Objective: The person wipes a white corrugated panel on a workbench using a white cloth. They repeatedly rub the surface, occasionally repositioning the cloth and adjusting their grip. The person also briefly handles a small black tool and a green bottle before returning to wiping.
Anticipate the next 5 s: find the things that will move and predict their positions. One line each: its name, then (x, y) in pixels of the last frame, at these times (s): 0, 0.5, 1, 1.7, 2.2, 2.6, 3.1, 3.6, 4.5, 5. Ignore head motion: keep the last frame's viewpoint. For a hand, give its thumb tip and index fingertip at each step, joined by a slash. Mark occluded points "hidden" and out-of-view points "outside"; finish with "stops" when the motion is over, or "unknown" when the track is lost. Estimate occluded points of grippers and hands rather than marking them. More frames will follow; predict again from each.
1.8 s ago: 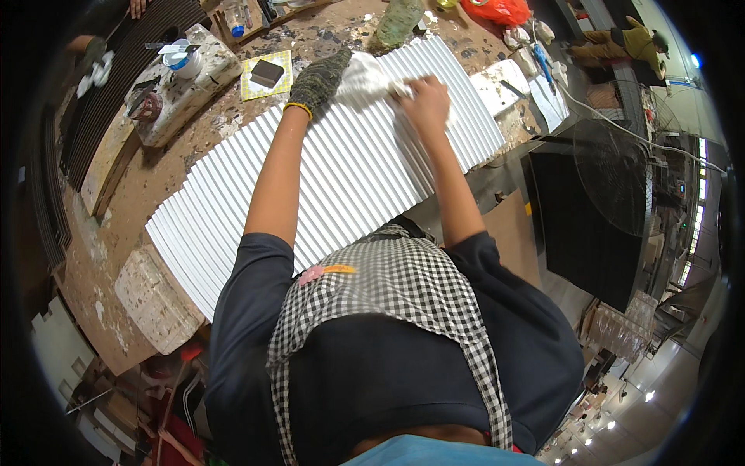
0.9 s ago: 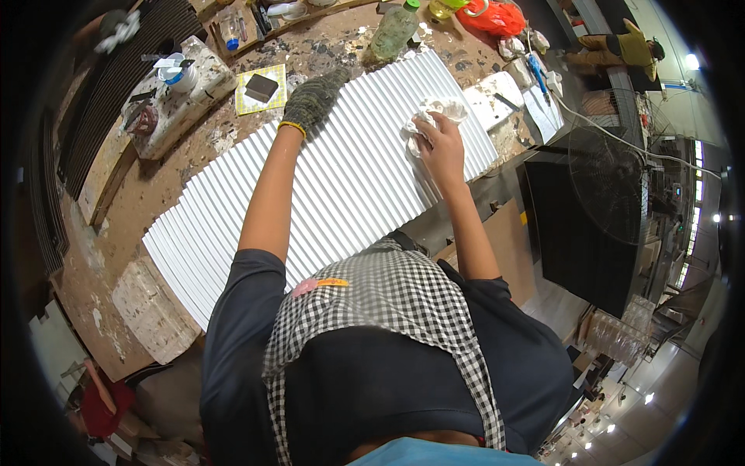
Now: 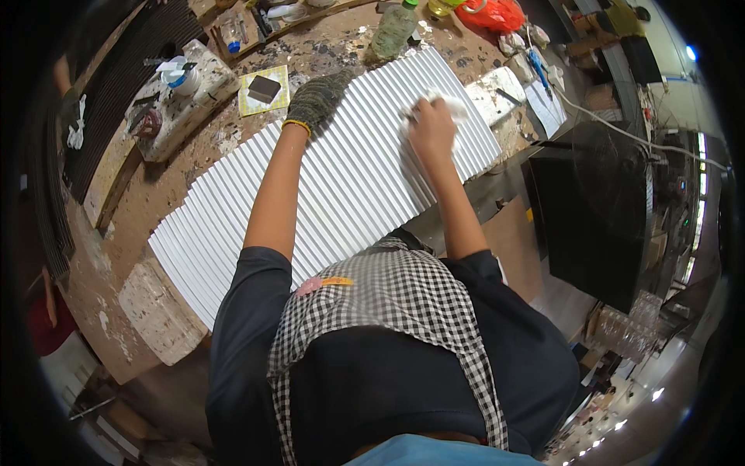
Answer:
white cloth: (442, 107) (454, 150) (449, 183) (414, 180) (447, 165) (488, 144) (496, 149) (500, 137) (448, 127) (488, 150)
left hand: (337, 90)/(341, 77) (313, 79)/(326, 66) (312, 74)/(326, 60) (377, 182)/(385, 171) (267, 196)/(254, 175) (158, 308)/(145, 314) (171, 241)/(159, 238) (196, 214)/(179, 210) (194, 210)/(178, 205) (198, 214)/(179, 211)
right hand: (414, 116)/(415, 109) (431, 149)/(434, 142) (461, 169)/(464, 160) (378, 208)/(392, 171) (426, 165)/(431, 151) (482, 151)/(484, 142) (492, 156)/(492, 145) (491, 150)/(492, 142) (446, 121)/(449, 108) (504, 147)/(512, 131)

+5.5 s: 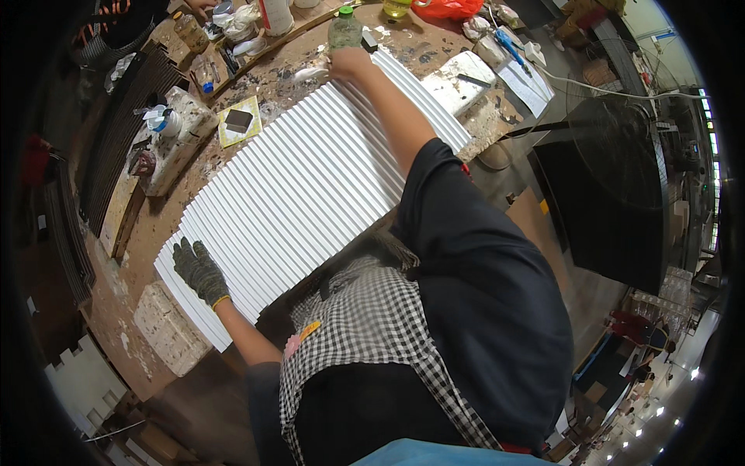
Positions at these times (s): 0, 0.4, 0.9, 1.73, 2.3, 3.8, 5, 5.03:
white cloth: (314, 71) (396, 99) (374, 100) (372, 97) (461, 201) (265, 210) (270, 204) (270, 205)
left hand: (196, 243)/(183, 239) (200, 247)/(185, 245) (203, 246)/(186, 244) (203, 245)/(186, 243) (201, 238)/(183, 237) (233, 245)/(210, 223) (272, 236)/(251, 213) (273, 234)/(252, 212)
right hand: (326, 68)/(332, 65) (404, 100)/(409, 90) (384, 89)/(393, 77) (384, 89)/(391, 78) (473, 191)/(479, 180) (352, 107)/(355, 98) (467, 84)/(475, 85) (473, 84)/(479, 84)

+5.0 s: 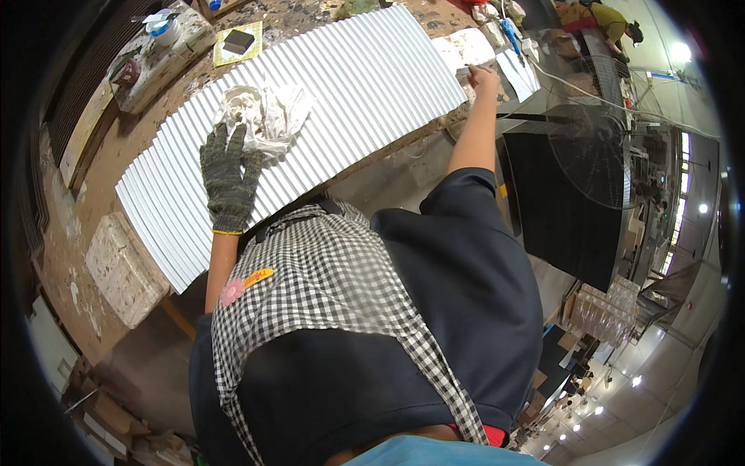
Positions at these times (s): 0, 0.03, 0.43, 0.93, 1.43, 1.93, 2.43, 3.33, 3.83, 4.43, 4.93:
small black blade tool: (475, 69) (477, 67) (408, 64) (390, 79) (393, 82) (404, 95) (404, 87) (404, 86) (412, 98) (412, 101) (415, 105)
right hand: (470, 60)/(476, 63) (476, 60)/(481, 63) (406, 64)/(404, 62) (395, 76)/(391, 78) (397, 79)/(394, 80) (403, 89)/(403, 87) (405, 82)/(406, 81) (407, 85)/(407, 84) (412, 97)/(414, 96) (413, 101)/(414, 99) (415, 103)/(416, 101)

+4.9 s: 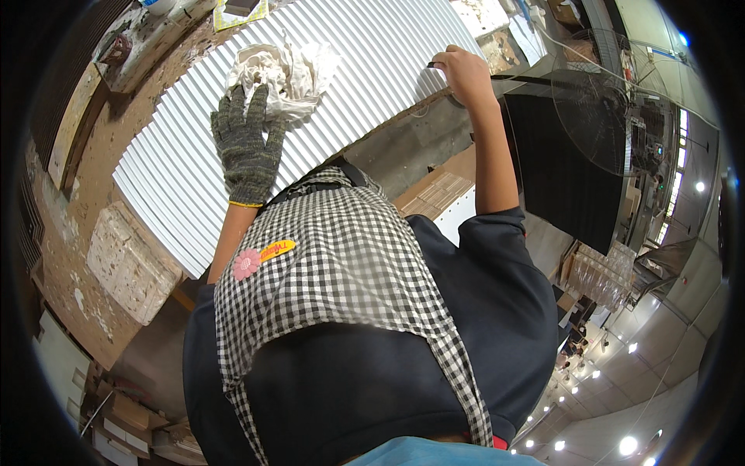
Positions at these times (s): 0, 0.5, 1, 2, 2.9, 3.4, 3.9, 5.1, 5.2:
white cloth: (284, 78) (285, 77) (284, 77) (291, 75) (292, 75) (292, 74) (294, 73) (291, 71) (269, 65)
small black blade tool: (435, 64) (435, 64) (432, 68) (407, 53) (409, 59) (415, 68) (413, 64) (423, 90) (430, 80)
left hand: (278, 119)/(263, 89) (278, 119)/(262, 87) (278, 119)/(262, 87) (308, 104)/(290, 62) (307, 105)/(289, 63) (307, 105)/(289, 63) (307, 105)/(290, 63) (292, 96)/(285, 82) (268, 95)/(258, 81)
right hand: (435, 62)/(434, 60) (434, 61)/(434, 59) (432, 68)/(432, 66) (418, 51)/(406, 50) (412, 57)/(409, 55) (425, 64)/(415, 64) (423, 61)/(412, 61) (436, 86)/(425, 78) (459, 92)/(441, 85)

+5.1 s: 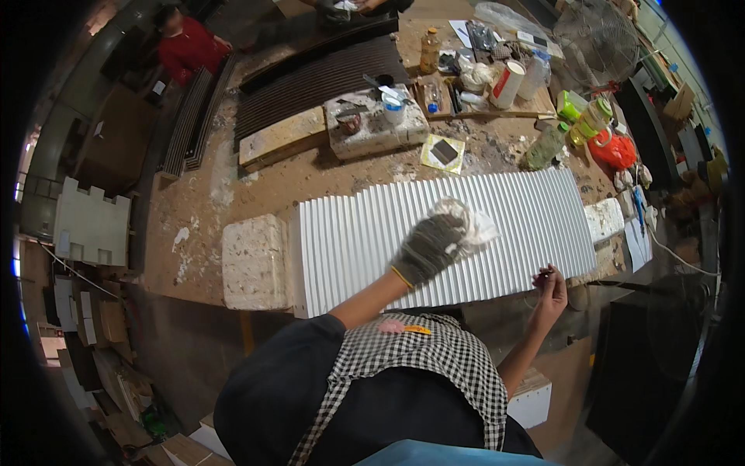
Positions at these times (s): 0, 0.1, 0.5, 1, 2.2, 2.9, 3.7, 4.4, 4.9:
white cloth: (466, 226) (454, 214) (390, 191) (390, 193) (391, 190) (490, 235) (497, 149) (468, 176) (502, 218)
small black blade tool: (544, 275) (550, 270) (571, 275) (552, 259) (604, 221) stops
left hand: (458, 244)/(458, 231) (444, 234)/(443, 221) (385, 211)/(392, 194) (387, 209)/(392, 195) (382, 205)/(386, 190) (461, 252)/(459, 211) (416, 219)/(410, 200) stops
right hand: (553, 275)/(548, 267) (567, 284)/(557, 276) (561, 285)/(573, 275) (554, 268)/(554, 265) (602, 227)/(602, 225) (506, 244)/(510, 227) (520, 151)/(522, 153) (480, 175)/(482, 175) (505, 231)/(507, 225)

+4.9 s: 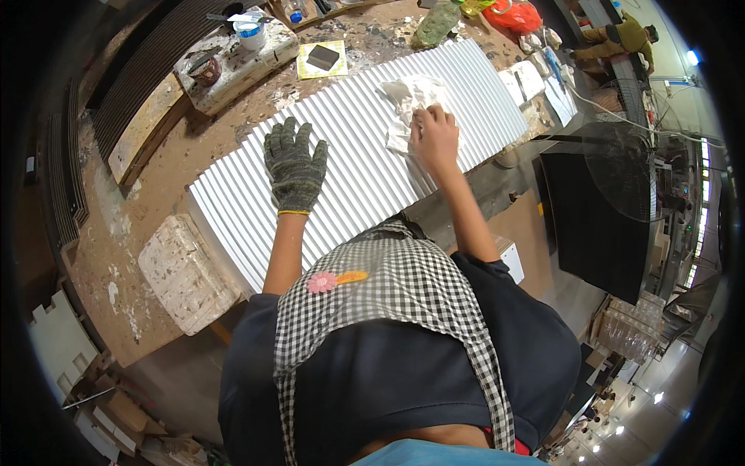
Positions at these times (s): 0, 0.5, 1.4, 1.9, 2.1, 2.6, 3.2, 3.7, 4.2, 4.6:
white cloth: (412, 107) (379, 51) (392, 141) (386, 137) (378, 138) (380, 149) (294, 126) stops
small black blade tool: (519, 85) (519, 85) (519, 85) (519, 86) (514, 69) (441, 82) (429, 87) (428, 88) (446, 78) (416, 70)
left hand: (321, 143)/(306, 126) (322, 140)/(306, 122) (392, 179)/(387, 147) (398, 176)/(395, 149) (395, 178)/(390, 148) (379, 175)/(377, 166) (294, 135)/(283, 126) stops
right hand: (420, 119)/(420, 112) (387, 42)/(386, 41) (513, 98)/(514, 94) (520, 93)/(522, 94) (508, 77)/(509, 77) (436, 90)/(434, 93) (424, 90)/(430, 93) (424, 91)/(430, 93) (440, 87)/(440, 87) (422, 76)/(418, 66)

